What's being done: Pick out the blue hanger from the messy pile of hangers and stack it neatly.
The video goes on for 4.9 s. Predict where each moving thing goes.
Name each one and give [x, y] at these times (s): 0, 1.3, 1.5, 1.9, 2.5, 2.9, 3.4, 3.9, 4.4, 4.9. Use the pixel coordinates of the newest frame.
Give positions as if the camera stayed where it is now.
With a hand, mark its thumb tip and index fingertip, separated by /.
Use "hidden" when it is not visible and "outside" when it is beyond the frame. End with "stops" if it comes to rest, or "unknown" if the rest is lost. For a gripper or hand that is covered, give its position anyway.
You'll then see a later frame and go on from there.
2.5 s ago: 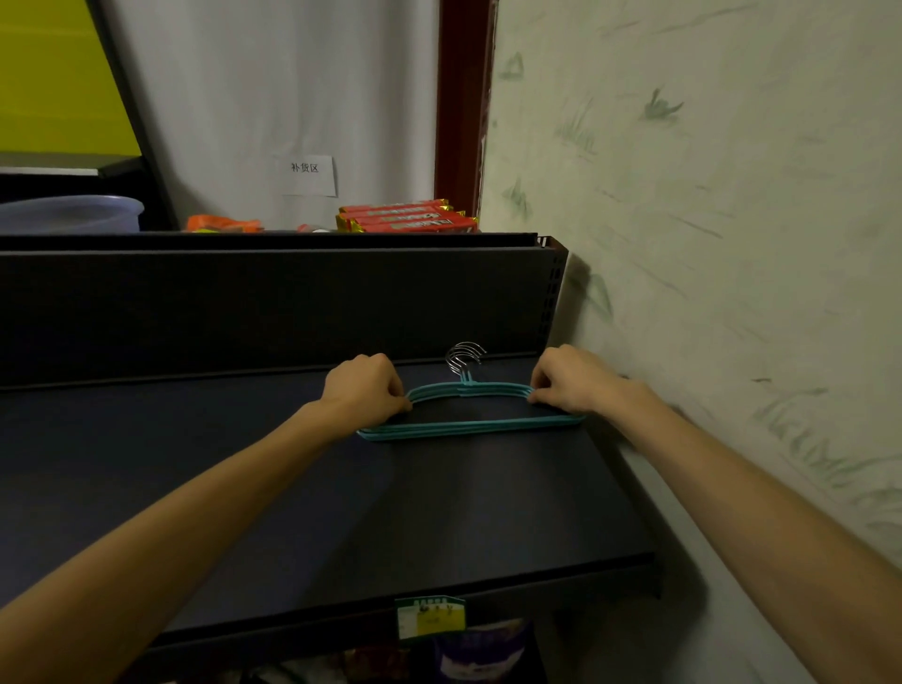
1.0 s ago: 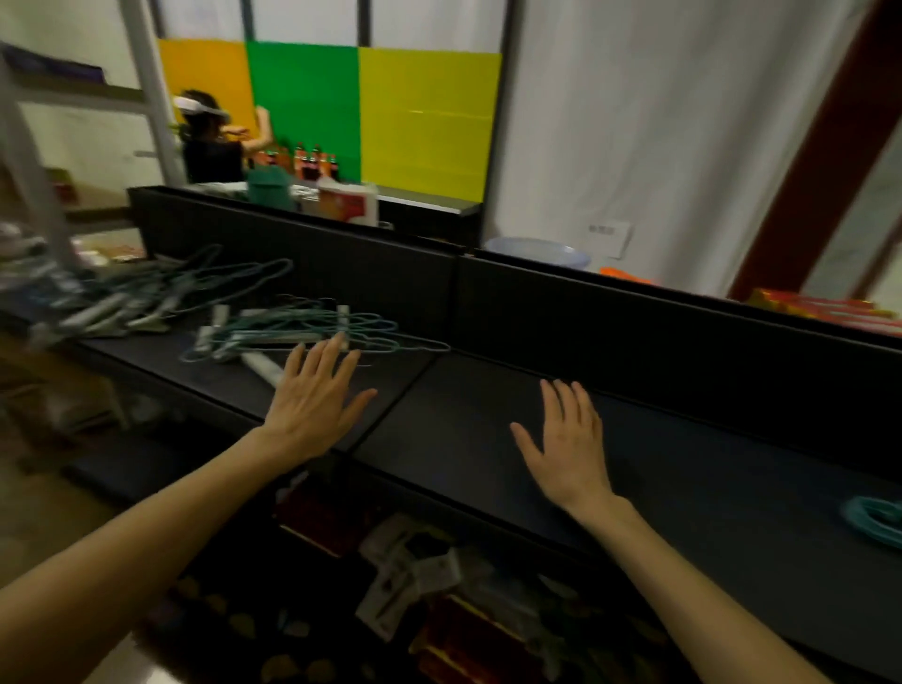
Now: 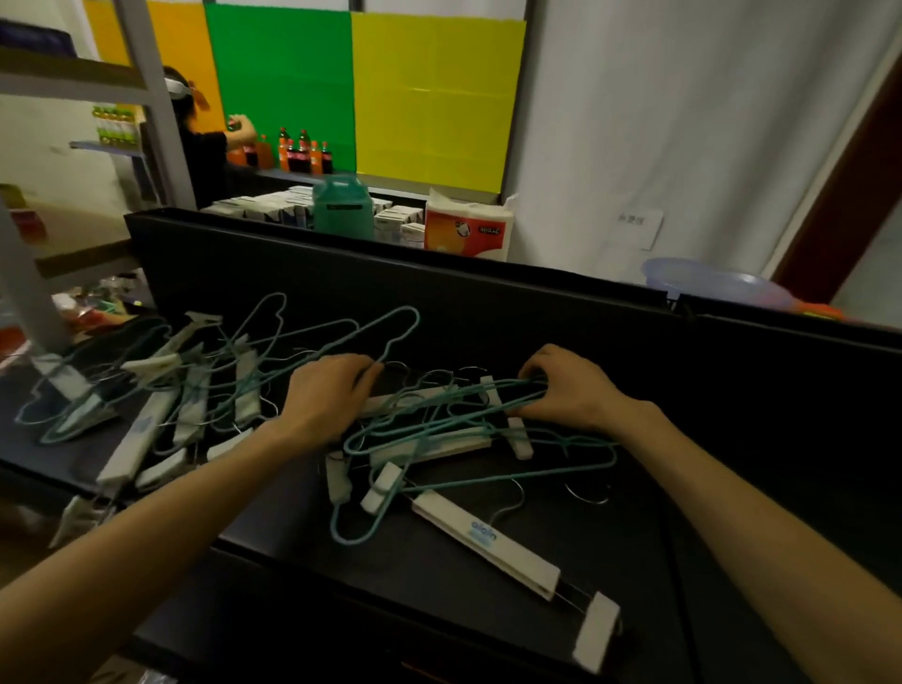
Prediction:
blue hanger: [451, 413] [494, 379] [510, 374] [600, 392] [672, 378] outside outside outside outside outside
blue hanger: hidden [453, 420] [453, 420] [494, 429] [556, 349] [683, 432] outside outside outside outside
left hand: [377, 362]/[367, 386] [337, 390]/[336, 346] [356, 385]/[357, 338] [460, 451]/[468, 401] [531, 390]/[528, 317] [674, 475]/[667, 398] outside outside outside outside
right hand: [505, 411]/[521, 377] [525, 399]/[557, 376] [539, 404]/[583, 390] [622, 450]/[676, 446] [669, 461]/[722, 459] outside unknown

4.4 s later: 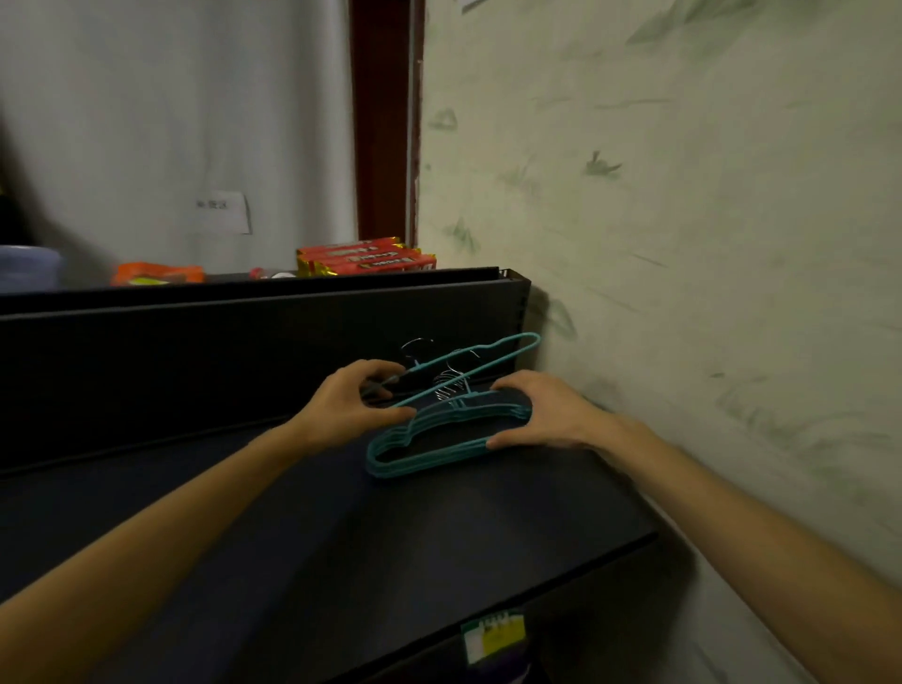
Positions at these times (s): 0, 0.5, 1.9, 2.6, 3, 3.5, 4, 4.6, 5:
blue hanger: [441, 378] [445, 392] [473, 426] hidden hidden hidden hidden hidden hidden
left hand: [410, 414]/[403, 369] [432, 435]/[411, 382] [468, 461]/[447, 413] [337, 437]/[298, 396] outside outside outside unknown
right hand: [484, 439]/[492, 389] [494, 449]/[483, 400] [526, 447]/[513, 404] [446, 388]/[466, 343] outside/[14, 454] outside outside outside outside

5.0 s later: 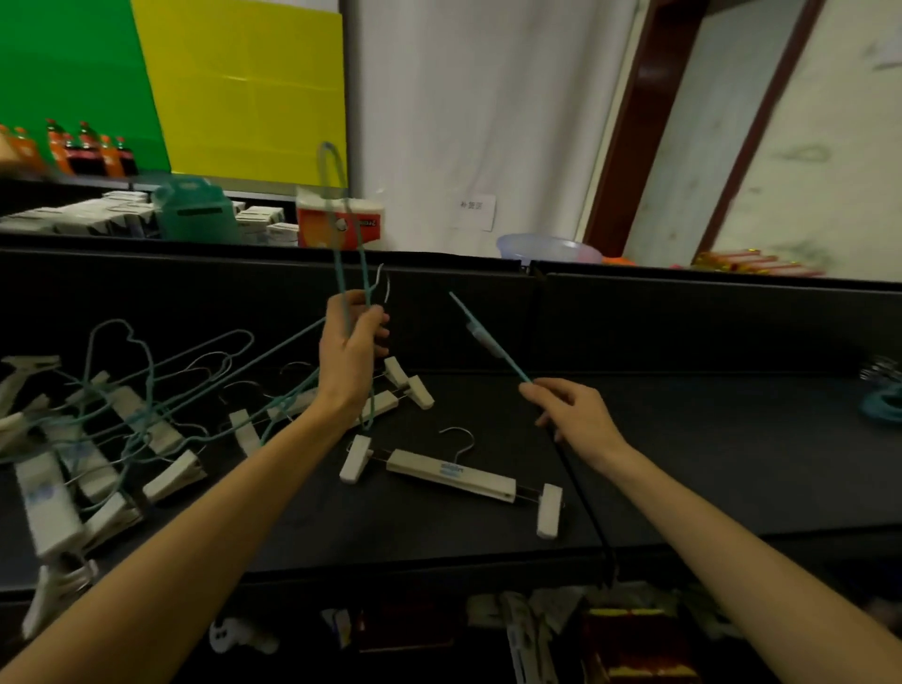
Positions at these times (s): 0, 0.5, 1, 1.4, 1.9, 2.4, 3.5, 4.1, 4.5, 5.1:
blue hanger: [500, 353] [666, 426] outside outside outside outside outside outside outside hidden
blue hanger: [352, 282] [591, 349] [872, 410] [889, 367] [898, 334] outside outside outside outside outside
left hand: [375, 309]/[371, 301] [601, 384]/[582, 333] [873, 422]/[869, 379] [888, 387]/[873, 351] [894, 350]/[887, 318] [900, 369]/[894, 341] outside outside outside outside
right hand: [525, 387]/[528, 385] [750, 435]/[729, 438] outside outside outside outside outside outside outside outside

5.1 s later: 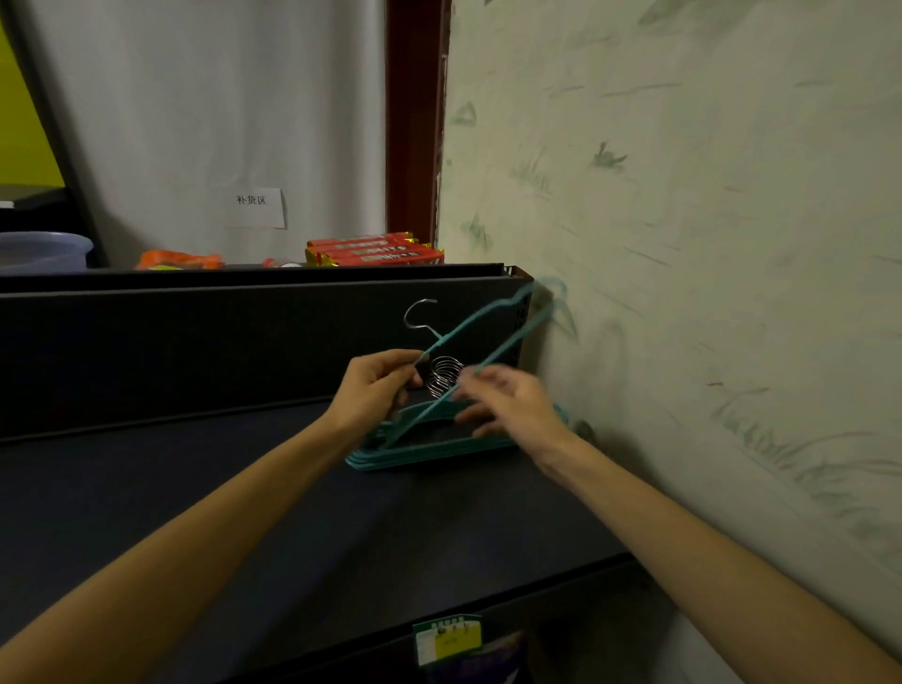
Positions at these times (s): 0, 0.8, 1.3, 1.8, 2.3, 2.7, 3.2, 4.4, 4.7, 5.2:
blue hanger: [458, 360] [456, 420] [453, 422] [455, 421] [454, 422] hidden hidden hidden hidden hidden
left hand: [408, 369]/[426, 358] [417, 391]/[425, 394] [407, 424]/[383, 426] [397, 430]/[372, 433] [382, 432]/[374, 433] [234, 431]/[218, 407] outside unknown
right hand: [478, 367]/[474, 368] [532, 392]/[526, 392] [510, 409]/[516, 404] [512, 416]/[523, 411] [512, 418]/[525, 410] [412, 383]/[424, 343] outside unknown

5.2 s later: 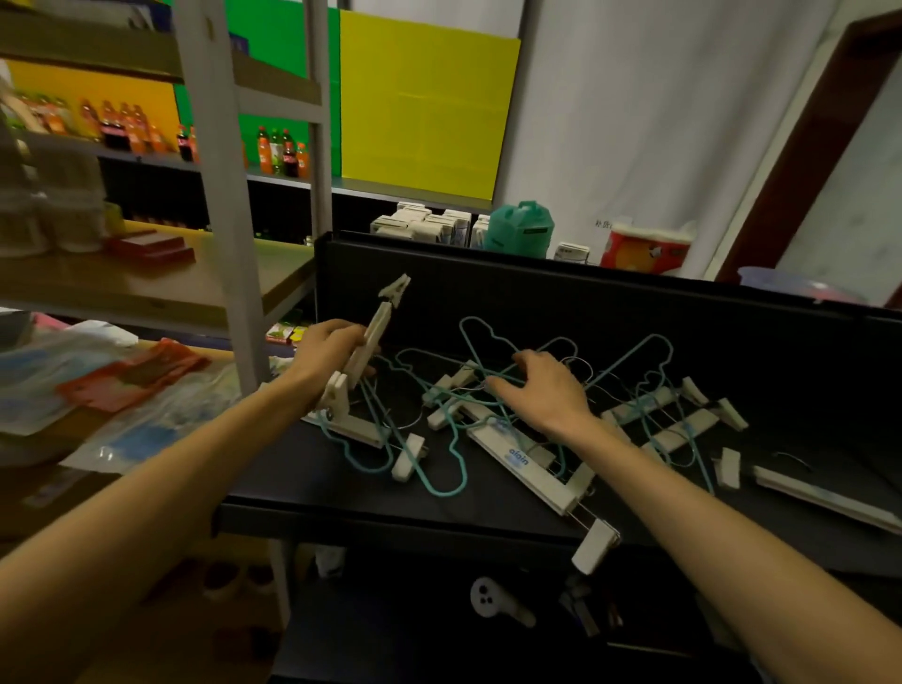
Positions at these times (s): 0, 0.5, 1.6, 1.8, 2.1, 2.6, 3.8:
blue hanger: [505, 381] [508, 356] [523, 331] [458, 331] [418, 379] [451, 332] [533, 332]
blue hanger: [420, 430] [420, 430] [420, 430] [420, 430] [406, 411] [418, 389] [482, 372]
white clip hanger: [365, 348] [350, 361] [401, 321] [345, 305] [336, 372] [320, 370] [347, 420]
left hand: [356, 341]/[368, 337] [338, 364]/[347, 348] [394, 311]/[395, 300] [343, 304]/[340, 291] [343, 379]/[338, 354] [331, 376]/[320, 358] [432, 326]/[444, 337]
right hand: [482, 382]/[507, 357] [475, 382]/[492, 334] [513, 357]/[549, 343] [443, 387]/[485, 371] [422, 435]/[459, 410] [463, 408]/[462, 381] [522, 392]/[513, 365]

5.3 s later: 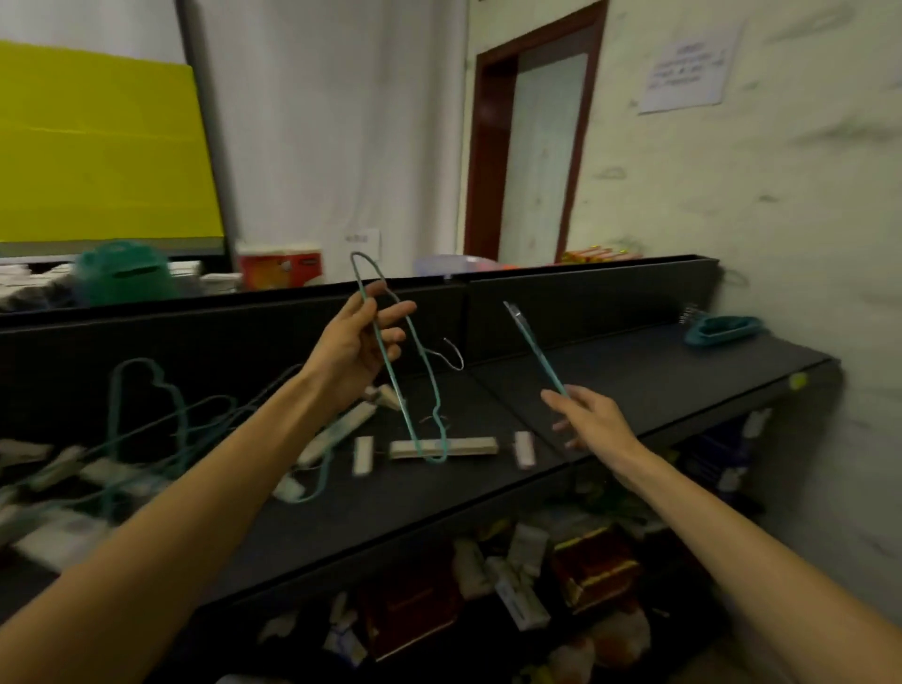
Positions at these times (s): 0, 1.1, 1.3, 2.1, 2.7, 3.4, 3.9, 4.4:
blue hanger: [538, 353] [778, 341] [752, 327] [723, 296] [757, 273] [741, 317] [732, 326] [725, 317]
blue hanger: [403, 360] [680, 302] [661, 304] [713, 300] [747, 257] [735, 298] [730, 305] [723, 302]
left hand: [371, 299]/[389, 285] [682, 272]/[686, 272] [672, 277]/[677, 277] [717, 265]/[708, 276] [766, 213]/[760, 202] [748, 268]/[745, 264] [743, 305]/[718, 315] [744, 333]/[698, 305]
right hand: [546, 393]/[553, 394] [801, 320]/[794, 327] [773, 305]/[765, 310] [742, 288]/[740, 296] [743, 270]/[730, 261] [748, 289]/[737, 298] [741, 291]/[738, 301] [737, 294]/[735, 301]

